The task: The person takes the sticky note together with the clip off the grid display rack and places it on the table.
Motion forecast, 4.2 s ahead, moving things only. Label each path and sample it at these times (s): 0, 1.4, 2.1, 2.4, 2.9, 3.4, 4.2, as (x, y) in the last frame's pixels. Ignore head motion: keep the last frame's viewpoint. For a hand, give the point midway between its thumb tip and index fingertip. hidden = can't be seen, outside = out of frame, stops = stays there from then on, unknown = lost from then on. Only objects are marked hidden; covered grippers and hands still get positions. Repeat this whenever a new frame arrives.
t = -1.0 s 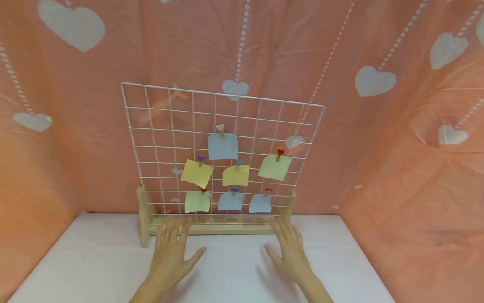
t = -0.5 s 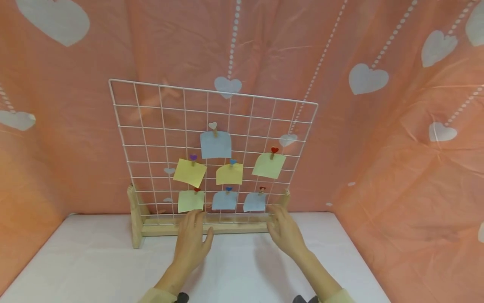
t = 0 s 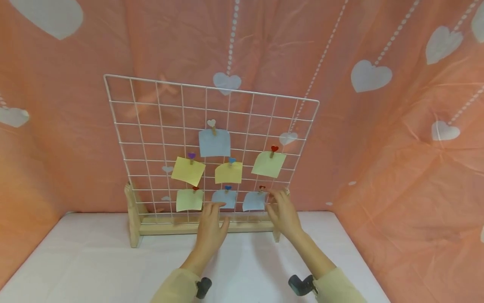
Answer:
blue sticky note: (254, 201) (256, 202) (253, 205) (249, 208) (241, 216) (222, 228) (196, 241)
red heart clip: (262, 189) (264, 190) (267, 190) (269, 190) (275, 197) (280, 209) (287, 225)
left hand: (224, 210) (245, 198) (240, 201) (235, 204) (225, 213) (206, 224) (180, 236)
right hand: (263, 197) (260, 191) (263, 188) (268, 189) (274, 199) (279, 211) (284, 226)

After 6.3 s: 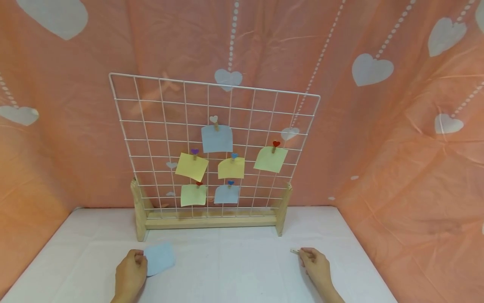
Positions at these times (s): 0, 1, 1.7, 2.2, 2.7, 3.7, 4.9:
blue sticky note: (159, 259) (149, 255) stops
left hand: (139, 256) (155, 237) (184, 216) (196, 207) (206, 199) (216, 192) (210, 198)
right hand: (299, 251) (288, 232) (264, 209) (251, 198) (238, 189) (227, 184) (236, 184)

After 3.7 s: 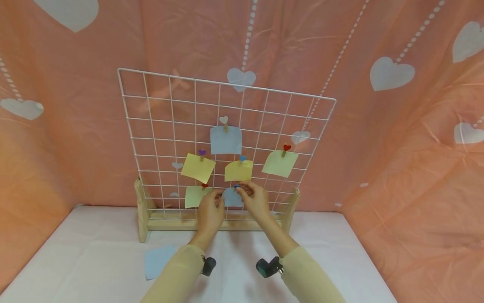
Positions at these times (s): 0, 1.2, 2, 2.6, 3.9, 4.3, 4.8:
blue sticky note: (232, 198) (230, 205) (217, 218) (206, 228) (195, 244) (197, 250) (196, 255)
blue heart clip: (237, 188) (245, 188) (259, 201) (271, 214) (291, 237) (293, 244) (293, 247)
left hand: (221, 195) (215, 201) (202, 215) (193, 225) (180, 239) (181, 245) (183, 253)
right hand: (234, 186) (243, 187) (258, 201) (269, 213) (289, 238) (292, 243) (293, 246)

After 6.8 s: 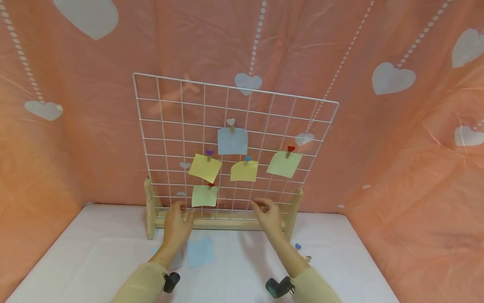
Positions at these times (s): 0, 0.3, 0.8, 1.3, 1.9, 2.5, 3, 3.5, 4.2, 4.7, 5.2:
green sticky note: (204, 196) (204, 196) (204, 196) (204, 196) (205, 197) (204, 198) (207, 201) (210, 213) (218, 222) (224, 229) (228, 233)
red heart clip: (211, 186) (211, 186) (211, 186) (211, 186) (212, 187) (214, 188) (224, 191) (242, 203) (261, 215) (276, 227) (284, 236)
left hand: (187, 208) (187, 206) (189, 201) (190, 199) (191, 201) (190, 201) (194, 207) (196, 219) (205, 227) (211, 232) (215, 237)
right hand: (249, 202) (240, 197) (222, 191) (212, 187) (209, 185) (211, 186) (222, 190) (240, 203) (259, 214) (275, 226) (283, 237)

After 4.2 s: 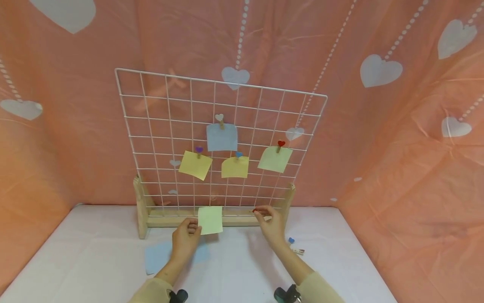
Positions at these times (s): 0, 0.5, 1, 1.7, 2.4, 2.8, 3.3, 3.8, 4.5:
green sticky note: (210, 220) (216, 226) (221, 230) (225, 238) (226, 243) stops
red heart clip: (253, 211) (268, 222) (277, 232) (279, 242) (280, 247) (281, 249) (281, 249) hidden hidden
left hand: (197, 225) (203, 229) (208, 234) (212, 241) (213, 245) (209, 236) (194, 213) (184, 202) (177, 190)
right hand: (252, 211) (267, 222) (276, 233) (279, 243) (281, 250) (282, 242) (266, 217) (247, 202) (227, 184)

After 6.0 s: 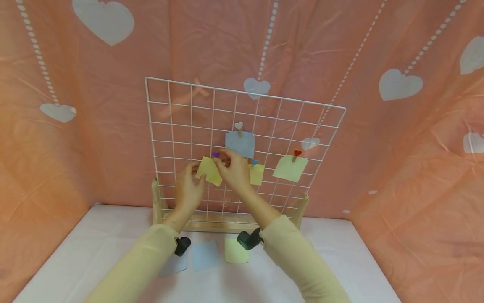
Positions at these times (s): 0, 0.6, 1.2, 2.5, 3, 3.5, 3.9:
yellow sticky note: (210, 171) (211, 171) (212, 171) (212, 183) (216, 191) (223, 202) (235, 210)
purple heart clip: (216, 157) (217, 159) (220, 160) (246, 168) (262, 181) (277, 194) (288, 207)
left hand: (199, 169) (198, 171) (197, 171) (198, 187) (203, 197) (211, 208) (223, 216)
right hand: (213, 154) (213, 156) (218, 160) (246, 168) (260, 181) (276, 196) (289, 208)

